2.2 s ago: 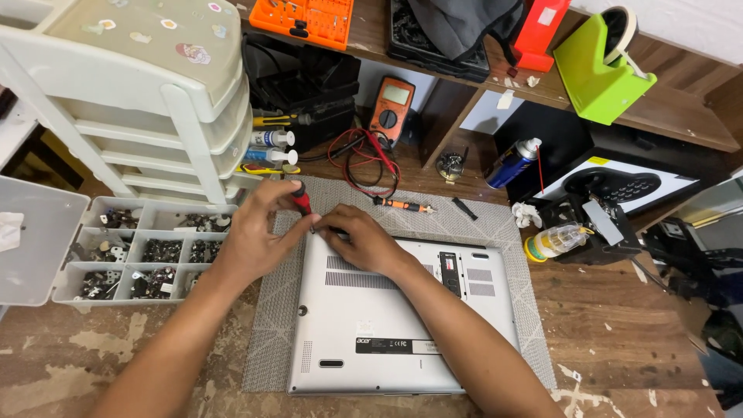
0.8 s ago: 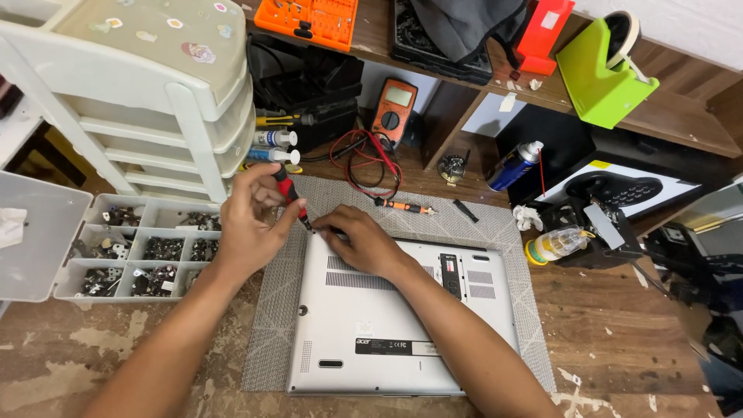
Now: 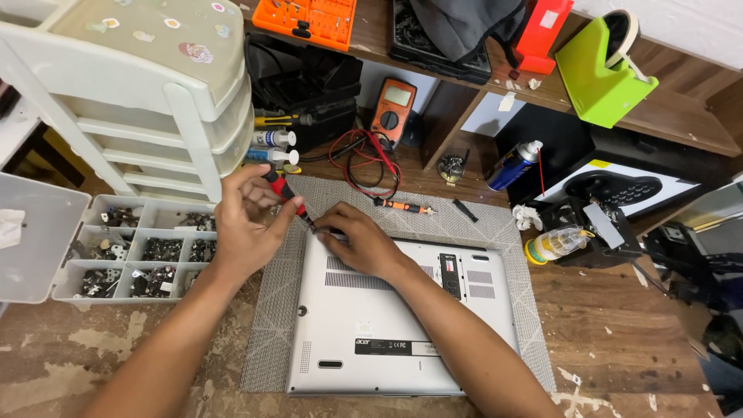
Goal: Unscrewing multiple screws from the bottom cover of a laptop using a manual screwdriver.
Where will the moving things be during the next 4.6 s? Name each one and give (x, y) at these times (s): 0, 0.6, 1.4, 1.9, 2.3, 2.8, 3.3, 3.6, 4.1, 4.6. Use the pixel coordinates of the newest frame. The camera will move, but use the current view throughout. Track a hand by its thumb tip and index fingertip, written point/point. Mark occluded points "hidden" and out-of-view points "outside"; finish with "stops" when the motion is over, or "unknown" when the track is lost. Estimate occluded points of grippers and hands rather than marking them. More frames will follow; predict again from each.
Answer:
red and black screwdriver: (288, 195) (291, 200) (294, 202) (297, 203) (296, 203) (297, 202) (291, 199) (286, 199) (288, 204) (278, 217)
orange and black precision screwdriver: (404, 207) (404, 207) (372, 210) (350, 213) stops
left hand: (291, 201)/(262, 170) (301, 208)/(264, 182) (303, 210)/(265, 187) (303, 212)/(266, 189) (303, 212)/(266, 187) (303, 211)/(264, 185) (298, 205)/(261, 181) (289, 197)/(264, 160) (291, 199)/(273, 159) (279, 211)/(250, 180)
right hand: (321, 237)/(314, 228) (330, 231)/(329, 226) (379, 224)/(378, 217) (395, 203)/(388, 199) (390, 212)/(384, 206) (378, 220)/(373, 206) (369, 217)/(365, 207) (325, 271)/(324, 237) (313, 272)/(316, 231) (348, 409)/(342, 317)

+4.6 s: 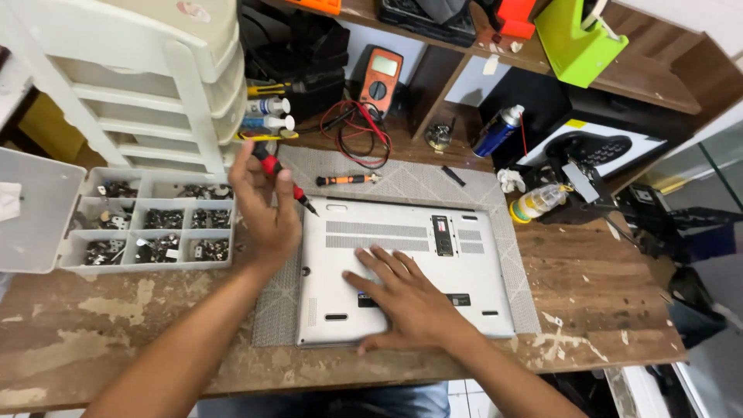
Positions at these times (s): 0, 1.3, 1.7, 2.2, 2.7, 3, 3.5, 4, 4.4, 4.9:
red and black screwdriver: (282, 179) (282, 175) (282, 176) (286, 178) (284, 175) (307, 183) (290, 178) stops
silver Acer laptop: (402, 272) (399, 235) (396, 223) stops
left hand: (283, 173)/(253, 143) (280, 177)/(268, 147) (280, 177)/(269, 145) (285, 181)/(273, 145) (281, 168)/(258, 137) (313, 185)/(298, 153) (288, 178)/(275, 152) (291, 180)/(281, 154) (293, 176)/(286, 148) (294, 183)/(293, 154)
right hand: (358, 355)/(347, 273) (380, 307)/(388, 252) (378, 296)/(388, 241) (378, 272)/(384, 237) (326, 235)/(325, 220) (318, 215)/(308, 207) (319, 214)/(307, 213) stops

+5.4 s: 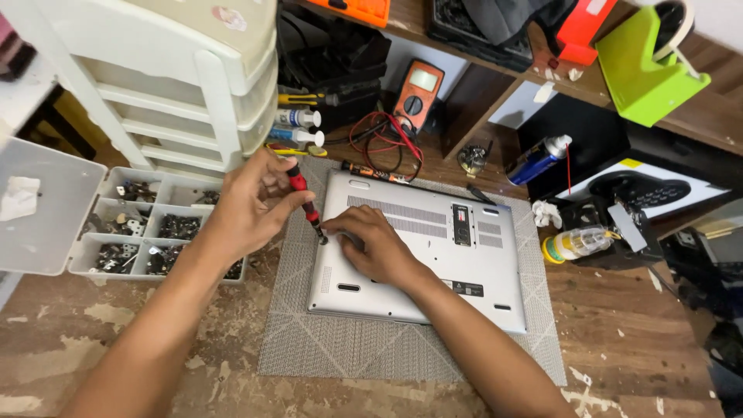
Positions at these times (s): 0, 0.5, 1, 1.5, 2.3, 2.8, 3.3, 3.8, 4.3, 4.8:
red and black screwdriver: (303, 195) (314, 199) (313, 204) stops
left hand: (305, 197)/(290, 173) (313, 194)/(316, 174) (317, 200)/(310, 178) (315, 201)/(311, 179) (319, 207)/(316, 174) (314, 203)/(314, 181) (318, 201)/(306, 178) (319, 201)/(313, 178) (317, 198)/(314, 176) (316, 206)/(316, 182)
right hand: (341, 238)/(324, 231) (345, 242)/(331, 204) (336, 246)/(331, 199) (334, 247)/(329, 203) (335, 246)/(330, 202) (335, 247)/(330, 203) (335, 247)/(330, 202) (335, 246)/(330, 202) (335, 247)/(330, 202) (334, 249)/(327, 207)

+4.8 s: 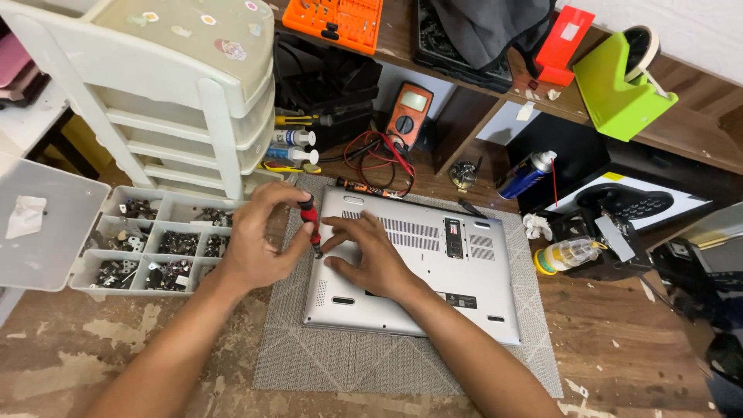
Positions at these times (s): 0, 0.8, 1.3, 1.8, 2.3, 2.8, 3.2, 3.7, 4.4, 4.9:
red and black screwdriver: (310, 222) (309, 219) (304, 219) (301, 219) (304, 218) (309, 216) (309, 213) (298, 206) stops
left hand: (309, 221)/(309, 198) (310, 218)/(305, 193) (311, 217)/(294, 193) (312, 217)/(290, 194) (311, 218)/(294, 191) (303, 221)/(303, 187) (314, 221)/(307, 185) (306, 206)/(284, 173) stops

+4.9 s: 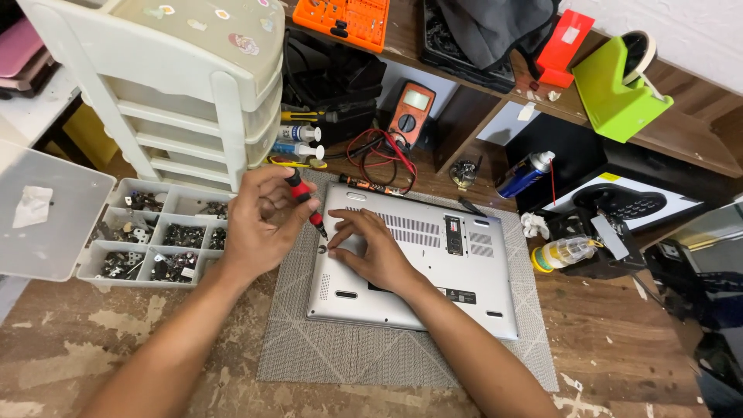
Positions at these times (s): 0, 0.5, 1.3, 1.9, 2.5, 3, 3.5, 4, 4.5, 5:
red and black screwdriver: (306, 201) (310, 208) (307, 207) (304, 206) (277, 281) (286, 286) (291, 289) (291, 286) (293, 284) (301, 287)
left hand: (311, 200)/(288, 172) (317, 206)/(292, 175) (313, 205)/(286, 176) (315, 203)/(286, 177) (286, 279)/(249, 254) (292, 284)/(260, 261) (298, 289)/(267, 266) (296, 289)/(268, 264) (294, 287)/(277, 262) (302, 294)/(295, 263)
right hand: (330, 256)/(328, 216) (349, 237)/(349, 196) (409, 186)/(418, 158) (324, 291)/(320, 241) (324, 312)/(314, 268) (324, 329)/(306, 281) (327, 327)/(306, 290) (326, 321)/(319, 301) stops

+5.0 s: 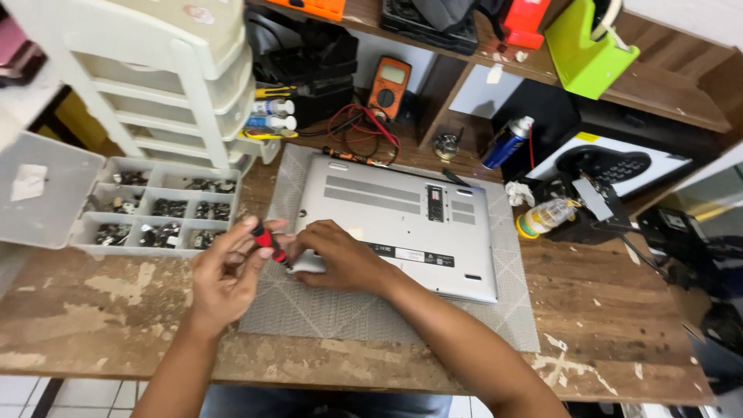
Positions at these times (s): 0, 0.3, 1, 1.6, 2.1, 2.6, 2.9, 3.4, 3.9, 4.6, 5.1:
left hand: (271, 250)/(260, 218) (272, 251)/(265, 221) (281, 250)/(275, 225) (281, 247)/(271, 223) (276, 243)/(255, 227) (273, 244)/(258, 222) (275, 243)/(258, 225) (273, 245)/(256, 229) (274, 244)/(261, 225) (272, 242)/(246, 229) (271, 240)/(251, 228)
right hand: (297, 278)/(292, 256) (299, 279)/(288, 254) (298, 279)/(287, 249) (297, 279)/(287, 254) (298, 279)/(283, 253) (297, 279)/(282, 251) (297, 279)/(281, 249) stops

